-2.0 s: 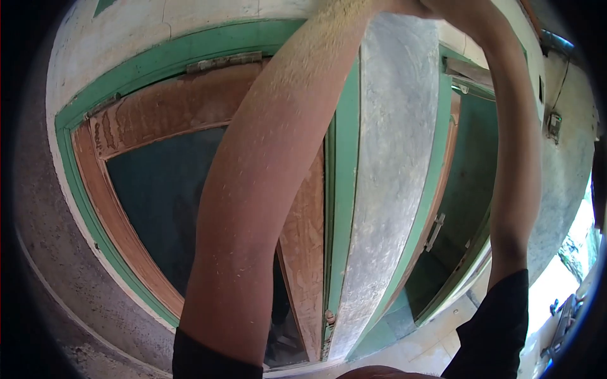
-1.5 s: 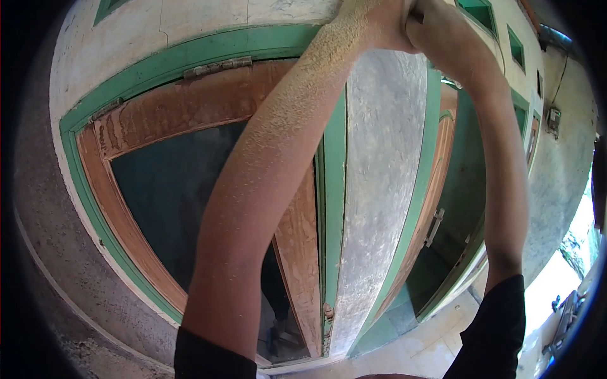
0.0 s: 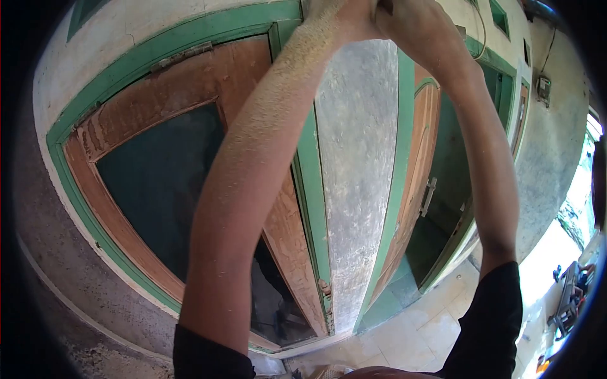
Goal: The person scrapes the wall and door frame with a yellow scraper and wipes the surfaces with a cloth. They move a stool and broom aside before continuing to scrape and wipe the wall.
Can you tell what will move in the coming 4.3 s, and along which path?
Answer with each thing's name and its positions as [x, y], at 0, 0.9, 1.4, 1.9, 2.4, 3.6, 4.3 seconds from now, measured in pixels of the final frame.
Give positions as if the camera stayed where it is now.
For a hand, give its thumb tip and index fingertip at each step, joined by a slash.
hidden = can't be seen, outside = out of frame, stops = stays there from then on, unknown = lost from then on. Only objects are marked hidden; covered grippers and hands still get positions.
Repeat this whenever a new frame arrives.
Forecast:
left hand: [392, 12]/outside [394, 6]/outside [393, 9]/outside [412, 25]/[406, 6] outside outside outside
right hand: [378, 0]/[391, 14] [381, 1]/[390, 7] outside/[393, 3] [403, 21]/[408, 28] outside outside outside

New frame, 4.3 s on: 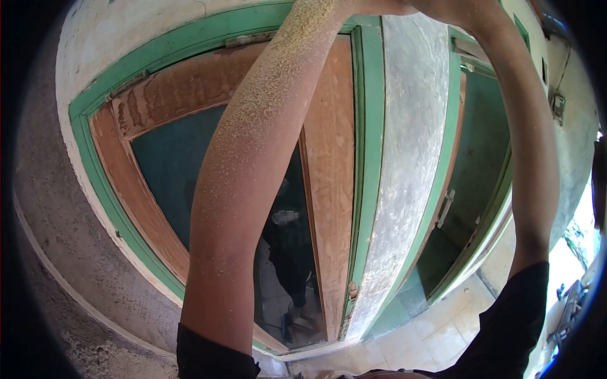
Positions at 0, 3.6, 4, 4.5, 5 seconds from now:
yellow scraper: hidden hidden [429, 172] [379, 295] [363, 306]
gray-brown folded cloth: [470, 50] [470, 50] [470, 50] [470, 50] [452, 195]

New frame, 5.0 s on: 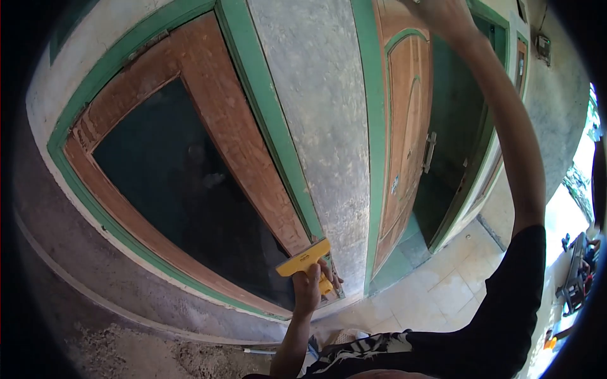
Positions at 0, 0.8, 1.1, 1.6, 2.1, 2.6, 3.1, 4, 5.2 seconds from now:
yellow scraper: [306, 260] [337, 272] [333, 275] [337, 285] [334, 284] [308, 299] [317, 297] [266, 299] [220, 251]
gray-brown folded cloth: [385, 148] [362, 272] [356, 277] [355, 271] [364, 277] [335, 292] [348, 292] [339, 99] outside
left hand: [316, 263]/[321, 263] [358, 274]/[352, 273] [355, 277]/[345, 281] [349, 285]/[345, 283] [347, 287]/[345, 273] [331, 300]/[317, 305] [341, 293]/[332, 283] [272, 302]/[280, 293] [223, 256]/[240, 242]
right hand: outside [373, 279]/[370, 275] [363, 283]/[367, 266] [361, 282]/[359, 274] [362, 285]/[360, 280] [340, 298]/[338, 295] [343, 299]/[331, 295] [352, 117]/[323, 83] outside

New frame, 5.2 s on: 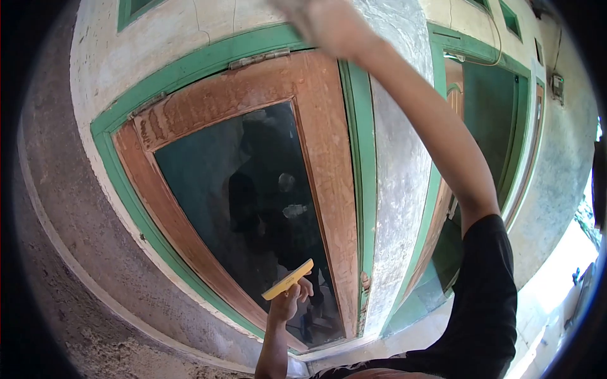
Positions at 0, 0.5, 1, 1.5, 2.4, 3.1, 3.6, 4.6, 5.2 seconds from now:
yellow scraper: [288, 280] [285, 276] [282, 287] [291, 280] [307, 273] [302, 284] [286, 283] [272, 303] [348, 322]
gray-brown folded cloth: [292, 13] [333, 10] [333, 19] [277, 21] [340, 20] [355, 27] [309, 45] [380, 22] [380, 328]
left hand: [295, 285]/[307, 273] [292, 280]/[304, 265] [289, 291]/[301, 276] [296, 285]/[310, 273] [316, 276]/[327, 261] [310, 287]/[321, 274] [295, 287]/[307, 272] [279, 305]/[290, 291] [373, 330]/[367, 325]
right hand: [298, 4]/outside outside [305, 2]/outside [288, 18]/outside [347, 18]/outside [362, 20]/outside [320, 71]/[318, 53] [382, 42]/[372, 26] [388, 328]/[380, 322]

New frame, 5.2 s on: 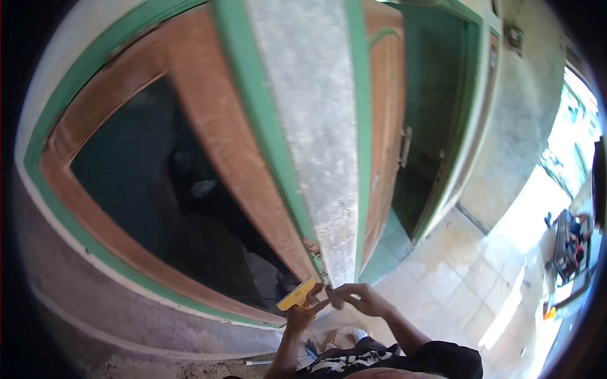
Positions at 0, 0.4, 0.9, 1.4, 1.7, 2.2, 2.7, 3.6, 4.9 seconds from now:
yellow scraper: [299, 295] [329, 294] [338, 295] [341, 285] [311, 279] [311, 283] [309, 289] [312, 288] [328, 285]
gray-brown folded cloth: [334, 297] [360, 297] [376, 291] [370, 286] [380, 251] outside outside outside hidden
left hand: [327, 300]/[320, 295] [350, 302]/[356, 295] [360, 301]/[360, 295] [365, 288]/[355, 289] [340, 275]/[334, 280] [339, 279]/[326, 290] [336, 284]/[325, 293] [339, 286]/[330, 291] [338, 285]/[351, 280]
right hand: [343, 297]/[333, 290] [374, 293]/[371, 288] [379, 299]/[380, 281] [373, 296]/[369, 280] [384, 254]/[374, 245] outside outside outside [348, 318]/[343, 309]

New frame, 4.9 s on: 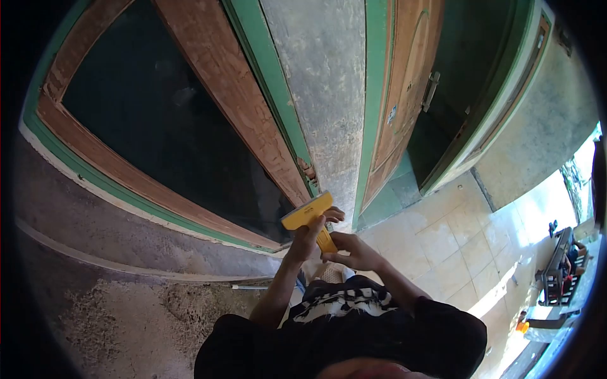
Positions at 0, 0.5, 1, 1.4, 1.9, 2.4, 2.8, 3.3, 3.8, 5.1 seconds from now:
yellow scraper: [310, 214] [319, 206] [331, 213] [333, 210] [333, 202] [327, 187] [317, 144] [329, 112] [339, 110] [338, 150]
left hand: [320, 216]/[337, 215] [300, 215]/[309, 212] [305, 215]/[311, 212] [308, 211]/[310, 210] [308, 206]/[310, 205] [310, 190]/[310, 179] [316, 137]/[336, 118] [337, 131]/[345, 121] [335, 124]/[348, 126] [326, 166]/[295, 148]
right hand: [324, 257]/[323, 246] [326, 239]/[324, 240] [335, 231]/[332, 234] [337, 228]/[335, 231] [338, 221]/[339, 227] [335, 207]/[336, 212] [325, 172]/[318, 181] [338, 139]/[329, 145] [339, 137]/[333, 138] [340, 170]/[372, 128]

